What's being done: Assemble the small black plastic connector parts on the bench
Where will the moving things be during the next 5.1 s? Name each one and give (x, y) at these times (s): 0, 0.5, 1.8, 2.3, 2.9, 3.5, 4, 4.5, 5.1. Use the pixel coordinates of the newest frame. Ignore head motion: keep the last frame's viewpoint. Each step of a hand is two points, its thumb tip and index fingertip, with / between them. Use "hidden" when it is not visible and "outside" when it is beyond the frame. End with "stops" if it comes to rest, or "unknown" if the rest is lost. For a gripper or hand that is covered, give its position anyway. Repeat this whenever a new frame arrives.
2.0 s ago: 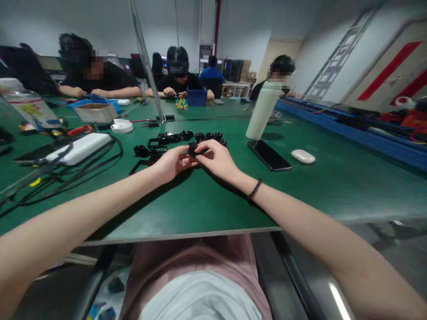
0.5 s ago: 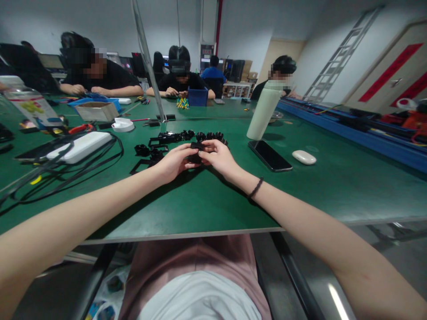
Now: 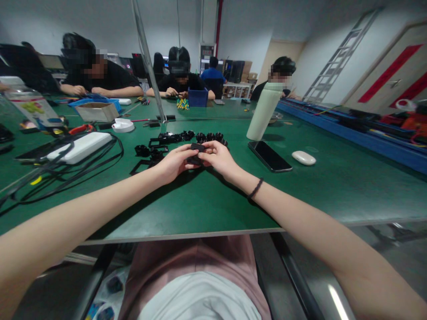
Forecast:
left hand: (198, 153)/(201, 148) (198, 152)/(199, 150) (196, 151)/(197, 151) (195, 151)/(196, 150) (196, 153)/(197, 150) (194, 153)/(197, 148) (190, 146)/(196, 149) (193, 148)/(197, 150) (194, 155)/(198, 146)
right hand: (198, 155)/(201, 147) (199, 154)/(203, 149) (197, 150)/(207, 153) (198, 152)/(205, 153) (202, 151)/(205, 149) (203, 152)/(204, 149) (200, 157)/(197, 154) (197, 163)/(195, 159) (198, 156)/(202, 150)

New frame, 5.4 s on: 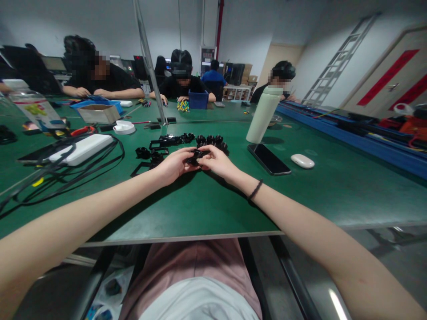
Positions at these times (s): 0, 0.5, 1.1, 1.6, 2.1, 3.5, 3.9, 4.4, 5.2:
left hand: (194, 156)/(198, 148) (195, 153)/(200, 153) (198, 150)/(198, 154) (198, 152)/(199, 155) (184, 137)/(185, 138) (181, 150)/(182, 140) (182, 148)/(183, 137) (183, 150)/(184, 144) (183, 149)/(185, 143)

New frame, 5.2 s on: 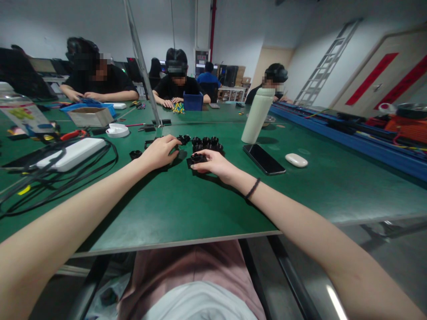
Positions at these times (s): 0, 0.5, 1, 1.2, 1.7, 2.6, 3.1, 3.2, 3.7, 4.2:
left hand: (178, 151)/(181, 145) (178, 151)/(181, 140) (179, 154)/(179, 139) (179, 154)/(179, 140) (178, 154)/(179, 143) (177, 152)/(181, 146) (182, 160)/(177, 160) (180, 162)/(175, 164) (182, 167)/(179, 166) (182, 174)/(179, 168)

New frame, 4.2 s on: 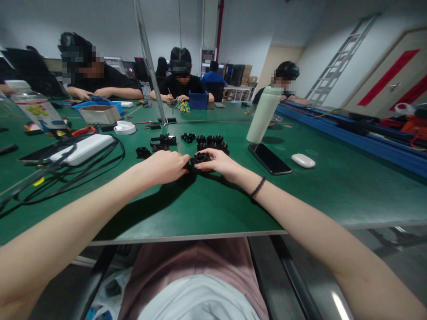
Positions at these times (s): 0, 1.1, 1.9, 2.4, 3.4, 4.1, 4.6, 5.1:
small black plastic insert: (188, 165) hidden hidden hidden hidden (195, 158) stops
left hand: (187, 170)/(183, 165) (190, 156)/(182, 149) (197, 162)/(195, 155) (197, 162)/(196, 157) (198, 160)/(195, 153) (197, 162)/(193, 154) (195, 162)/(190, 155) (194, 159)/(188, 152)

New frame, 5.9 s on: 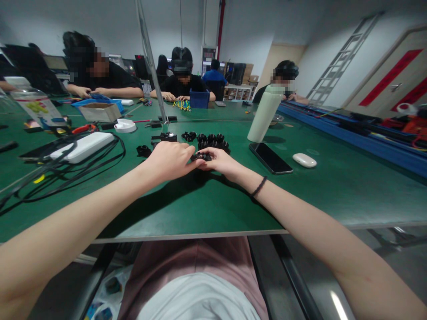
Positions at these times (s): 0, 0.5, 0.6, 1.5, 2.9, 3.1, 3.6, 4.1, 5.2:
black plastic connector housing: (204, 157) (205, 158) (205, 158) (201, 151) (202, 150) (202, 150) (201, 149) (200, 148) (199, 147)
left hand: (201, 161)/(188, 158) (201, 158)/(187, 160) (201, 158)/(187, 160) (198, 156)/(188, 151) (198, 157)/(194, 146) (198, 157)/(194, 146) (197, 157)/(193, 146) (195, 156)/(188, 147) (194, 157)/(188, 148)
right hand: (196, 168)/(197, 156) (197, 169)/(195, 157) (198, 169)/(195, 157) (205, 158)/(195, 144) (201, 160)/(199, 145) (200, 160)/(199, 146) (201, 158)/(200, 148) (204, 155)/(200, 148) (205, 156)/(198, 148)

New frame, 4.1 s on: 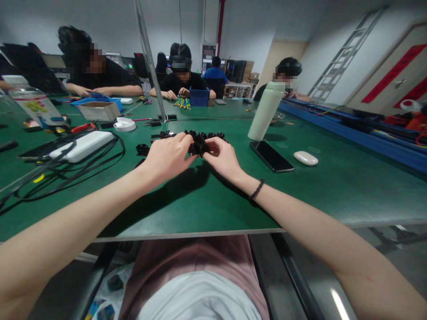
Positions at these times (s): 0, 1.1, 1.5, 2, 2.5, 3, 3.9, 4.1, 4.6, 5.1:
left hand: (195, 154)/(188, 146) (194, 155)/(188, 146) (195, 156)/(187, 145) (195, 154)/(188, 144) (196, 155)/(188, 144) (196, 154)/(189, 145) (195, 150)/(188, 143) (195, 151)/(189, 144) (200, 159)/(201, 147) (202, 155)/(202, 148)
right hand: (204, 154)/(200, 146) (205, 154)/(198, 147) (206, 153)/(199, 145) (205, 153)/(201, 145) (201, 158)/(199, 150) (199, 157)/(199, 150) (197, 157)/(198, 141) (198, 160)/(194, 137) (199, 166)/(193, 148) (200, 163)/(194, 147)

